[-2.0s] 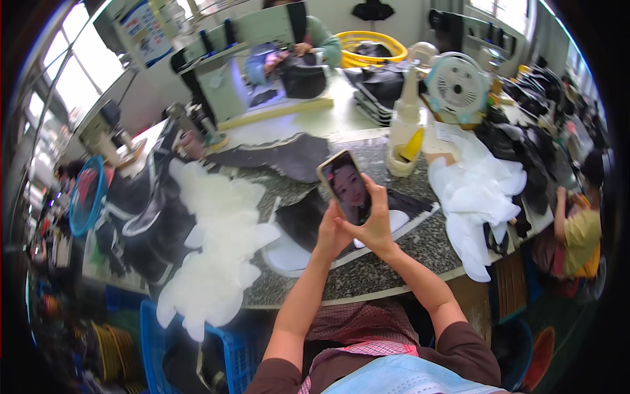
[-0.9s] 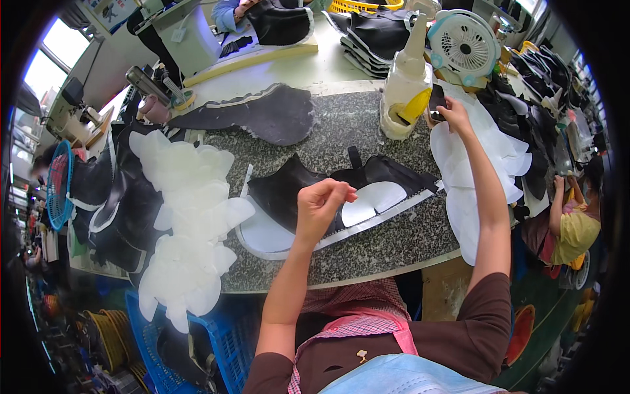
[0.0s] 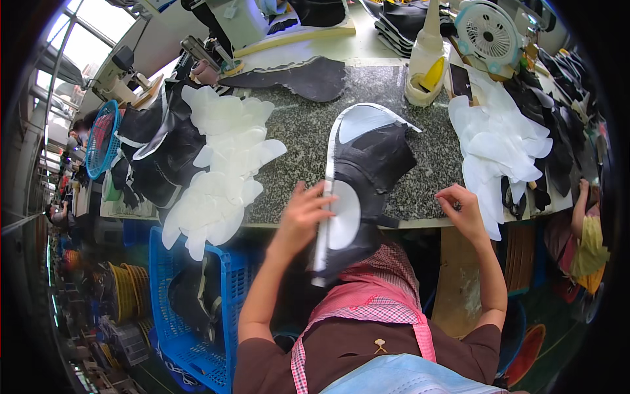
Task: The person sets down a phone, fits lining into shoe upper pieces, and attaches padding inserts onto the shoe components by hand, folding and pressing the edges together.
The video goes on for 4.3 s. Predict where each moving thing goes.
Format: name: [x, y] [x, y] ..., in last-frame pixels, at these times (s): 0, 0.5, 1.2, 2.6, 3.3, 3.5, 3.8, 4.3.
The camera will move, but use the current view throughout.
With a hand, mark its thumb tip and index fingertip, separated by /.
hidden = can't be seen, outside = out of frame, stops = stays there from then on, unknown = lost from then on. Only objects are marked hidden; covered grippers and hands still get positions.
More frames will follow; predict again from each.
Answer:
black leather shoe upper with white trim: [359, 187] [350, 192] [335, 227] [290, 218] [288, 225] [288, 225] [291, 227] [298, 225]
left hand: [318, 213]/[330, 215] [380, 245]/[357, 209] [331, 206]/[328, 192] [281, 205]/[273, 191] [280, 222]/[266, 209] [281, 222]/[265, 210] [280, 221]/[256, 213] [274, 215]/[252, 213]
right hand: [442, 201]/[440, 196] [374, 210]/[372, 203] [349, 188]/[354, 183] [278, 192]/[268, 179] [273, 210]/[272, 204] [274, 207]/[273, 200] [275, 209]/[273, 202] [278, 213]/[278, 199]

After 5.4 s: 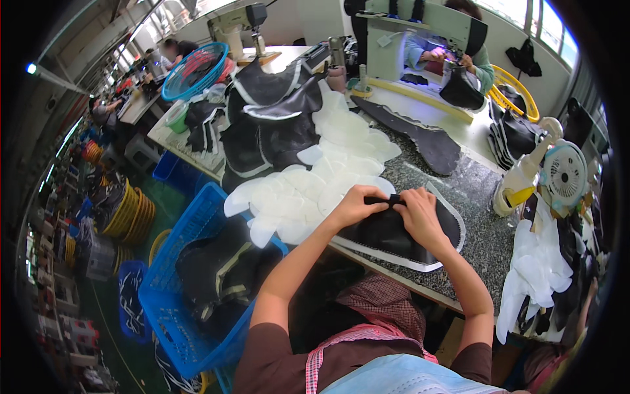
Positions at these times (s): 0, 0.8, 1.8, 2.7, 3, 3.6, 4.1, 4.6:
gray fleece-backed shoe lining: [415, 136] [437, 164] [398, 317] [380, 350] [371, 351] [370, 359] stops
left hand: [386, 210]/[386, 204] [433, 253]/[435, 212] [405, 341]/[413, 308] [400, 331]/[393, 331] [389, 333]/[386, 330] [388, 338]/[386, 336] [386, 341]/[383, 339] [386, 344]/[387, 340]
right hand: [397, 207]/[400, 203] [483, 220]/[476, 212] [425, 330]/[427, 321] [418, 325]/[423, 322] [406, 338]/[411, 332] [401, 342]/[407, 338] [407, 324]/[404, 330] [405, 327]/[399, 336]

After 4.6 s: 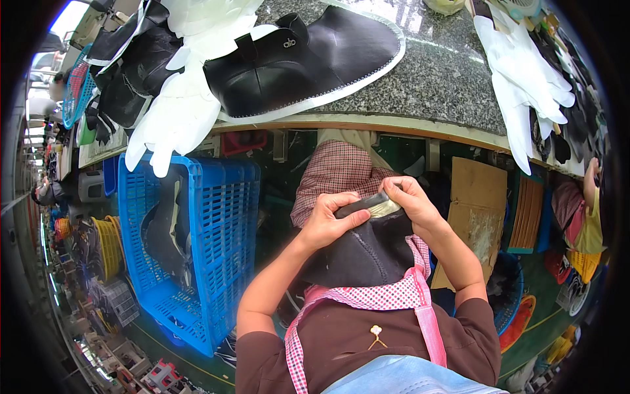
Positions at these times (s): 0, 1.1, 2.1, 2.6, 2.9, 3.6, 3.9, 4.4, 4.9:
black leather shoe upper with white trim: [300, 63] [300, 63] [300, 63] [300, 63] [300, 63] [300, 63] [300, 63] [296, 75] [398, 279]
gray fleece-backed shoe lining: [362, 246] [379, 238] [366, 236] [356, 224] [358, 222] [376, 245] [374, 222] [361, 225] [351, 224]
left hand: [369, 216]/[369, 211] [344, 254]/[352, 250] [384, 196]/[365, 202] [345, 189]/[335, 207] [348, 190]/[335, 207] [389, 218]/[376, 215] [382, 201]/[367, 191] [327, 211]/[305, 197] [327, 215]/[334, 213]
right hand: [383, 182]/[382, 199] [415, 257]/[409, 255] [360, 147]/[370, 167] [338, 144]/[343, 158] [340, 143]/[343, 155] [388, 174]/[393, 187] [369, 158]/[366, 144] [269, 73]/[280, 39] [396, 268]/[391, 251]

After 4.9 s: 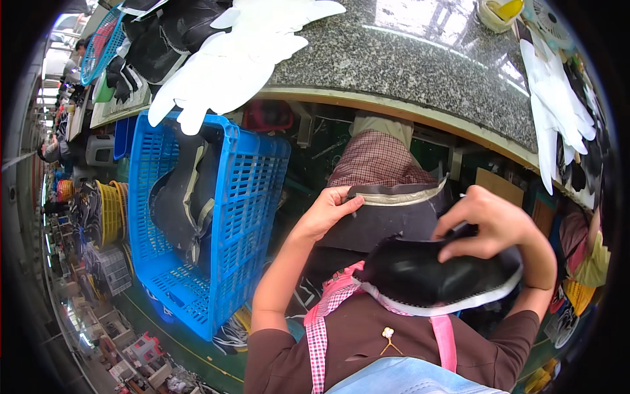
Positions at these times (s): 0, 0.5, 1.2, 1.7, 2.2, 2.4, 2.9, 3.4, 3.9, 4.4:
black leather shoe upper with white trim: [438, 274] [408, 250] [399, 244] [397, 245] [397, 247] [400, 248] [398, 247] [396, 243] [401, 246] [405, 238]
gray fleece-backed shoe lining: [386, 215] [387, 203] [390, 202] [395, 199] [394, 200] [395, 202] [395, 201] [393, 195] [394, 200] [410, 170]
left hand: [363, 202]/[369, 202] [369, 203]/[381, 198] [363, 204]/[378, 205] [361, 206]/[370, 197] [373, 217]/[375, 205] [371, 217]/[373, 210] [376, 223]/[372, 182] [372, 217]/[373, 202] [373, 216]/[371, 208] [380, 208]/[379, 207]
right hand: [444, 261]/[439, 243] [408, 234]/[407, 219] [403, 219]/[413, 214] [408, 224]/[410, 214] [409, 226]/[410, 217] [409, 227]/[410, 219] [411, 226]/[412, 216] [406, 223]/[408, 213] [408, 223]/[411, 216] [415, 215]/[415, 204]

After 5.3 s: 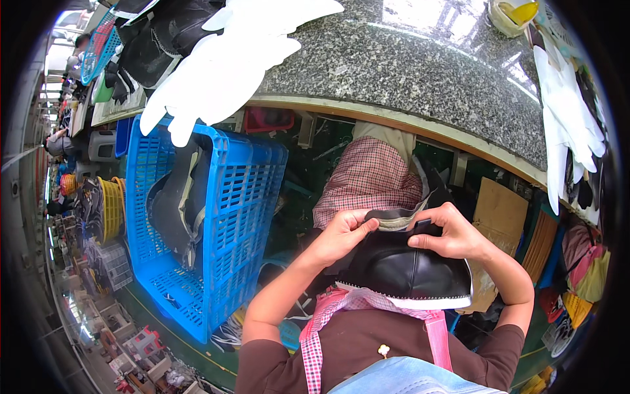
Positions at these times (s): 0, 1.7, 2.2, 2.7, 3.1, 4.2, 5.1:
black leather shoe upper with white trim: [406, 268] [419, 267] [401, 277] [391, 277] [398, 278] [395, 267] [393, 264]
gray fleece-backed shoe lining: [399, 219] [431, 189] [424, 183] [419, 185] [423, 199] [428, 187] [420, 185]
left hand: [377, 220]/[391, 220] [389, 230]/[395, 230] [382, 249]/[380, 235] [379, 244]/[379, 237] [377, 244]/[380, 235] [386, 245]/[390, 232] [395, 242]/[395, 232]
right hand: [408, 245]/[409, 234] [424, 238]/[436, 227] [420, 228]/[421, 224] [418, 234]/[424, 230] [417, 254]/[420, 244] [412, 242]/[425, 233] [423, 232]/[434, 219]

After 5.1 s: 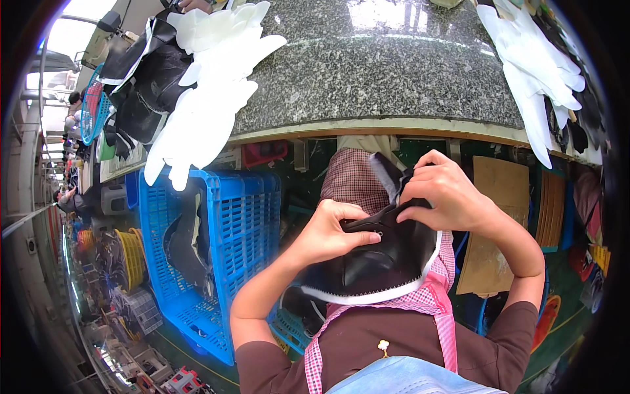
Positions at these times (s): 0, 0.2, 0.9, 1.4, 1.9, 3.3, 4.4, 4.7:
black leather shoe upper with white trim: [379, 258] [375, 261] [368, 261] [375, 253] [377, 256] [380, 247] stops
gray fleece-backed shoe lining: [389, 179] [392, 181] [376, 186] [381, 185] [390, 195] [395, 196] [408, 190] [409, 194]
left hand: [378, 238]/[377, 228] [375, 246]/[378, 231] [373, 236]/[368, 222] [368, 227]/[365, 218] [369, 235]/[362, 225] [375, 213]/[375, 204] [388, 199]/[382, 195] [387, 204]/[384, 199]
right hand: [401, 222]/[409, 207] [403, 221]/[409, 211] [392, 215]/[394, 206] [393, 212]/[394, 198] [390, 204]/[383, 167] [405, 192]/[406, 200] [417, 185]/[413, 191] [405, 213]/[407, 194]

